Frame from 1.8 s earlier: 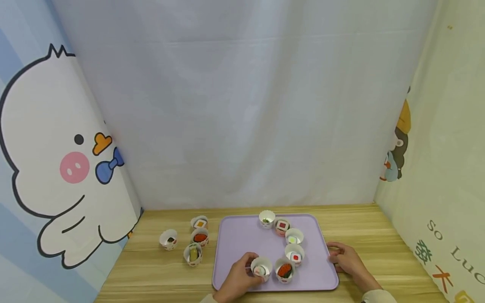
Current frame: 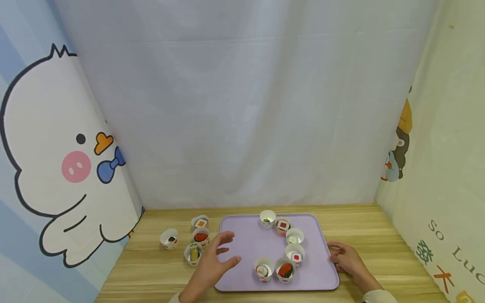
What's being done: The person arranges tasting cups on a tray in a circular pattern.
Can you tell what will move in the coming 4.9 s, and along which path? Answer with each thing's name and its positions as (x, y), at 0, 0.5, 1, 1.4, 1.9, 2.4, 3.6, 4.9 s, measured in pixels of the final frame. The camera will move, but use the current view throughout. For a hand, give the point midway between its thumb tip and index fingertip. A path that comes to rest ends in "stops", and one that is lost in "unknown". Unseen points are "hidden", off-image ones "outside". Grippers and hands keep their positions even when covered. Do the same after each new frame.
paper cup with seaweed rice ball: (169, 240) (169, 240) (169, 240) (169, 240) (169, 240) (169, 240) (168, 239) (174, 224)
left hand: (236, 239) (212, 231) (191, 226) (173, 226) (162, 232) (166, 234) (171, 231) (177, 218)

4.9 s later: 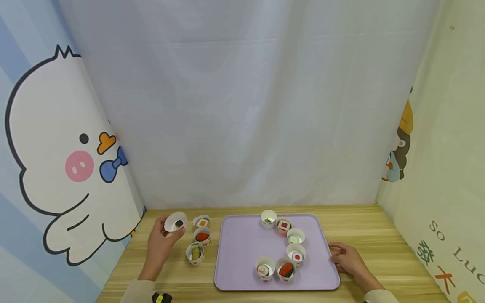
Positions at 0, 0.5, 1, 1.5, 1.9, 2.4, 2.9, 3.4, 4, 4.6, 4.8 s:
paper cup with seaweed rice ball: (176, 223) (196, 222) (217, 228) (229, 236) (239, 244) (243, 253) (245, 256) stops
left hand: (179, 218) (199, 217) (219, 223) (231, 229) (239, 237) (244, 246) (246, 250) (248, 251) (246, 249) (243, 244) (242, 242)

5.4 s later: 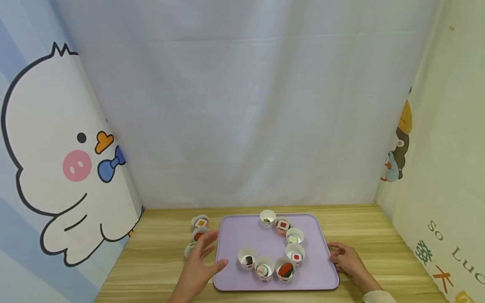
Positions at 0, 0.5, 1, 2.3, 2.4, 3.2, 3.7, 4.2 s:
paper cup with yellow sushi: (191, 252) (191, 252) (191, 252) (194, 253) (194, 253) (191, 254) (195, 246) (205, 240)
left hand: (222, 240) (202, 238) (195, 239) (198, 246) (197, 246) (196, 246) (199, 239) (208, 232)

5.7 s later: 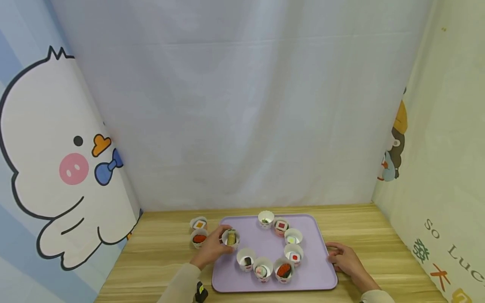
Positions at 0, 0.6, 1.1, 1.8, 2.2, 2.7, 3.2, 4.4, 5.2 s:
paper cup with yellow sushi: (230, 239) (237, 241) (239, 243) stops
left hand: (231, 234) (237, 237) (238, 237) (234, 236) (230, 231) (224, 227) (210, 224) (194, 229) (198, 230)

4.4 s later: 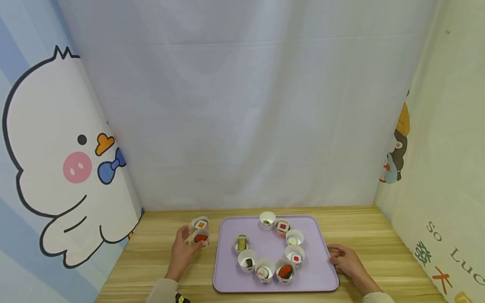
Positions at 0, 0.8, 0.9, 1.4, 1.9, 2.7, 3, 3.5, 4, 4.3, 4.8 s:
paper cup with red roe sushi: (201, 238) (200, 238) (200, 238) (200, 238) (198, 239) (196, 235) (202, 227) (214, 221) (228, 218) (234, 216) (242, 220)
left hand: (196, 229) (199, 230) (200, 230) (201, 231) (200, 232) (198, 227) (203, 221) (216, 216) (228, 211) (234, 211) (242, 214)

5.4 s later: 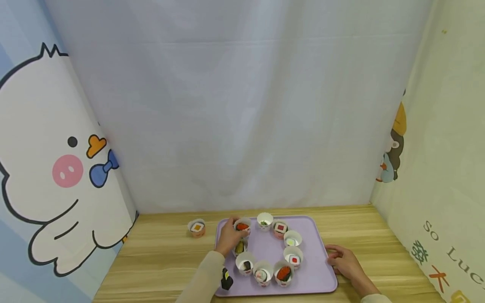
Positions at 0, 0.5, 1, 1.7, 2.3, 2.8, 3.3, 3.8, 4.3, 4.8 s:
left hand: (242, 221) (241, 222) (240, 223) (235, 216) (225, 213) (207, 210) (193, 209) (190, 215) (195, 219) (198, 221)

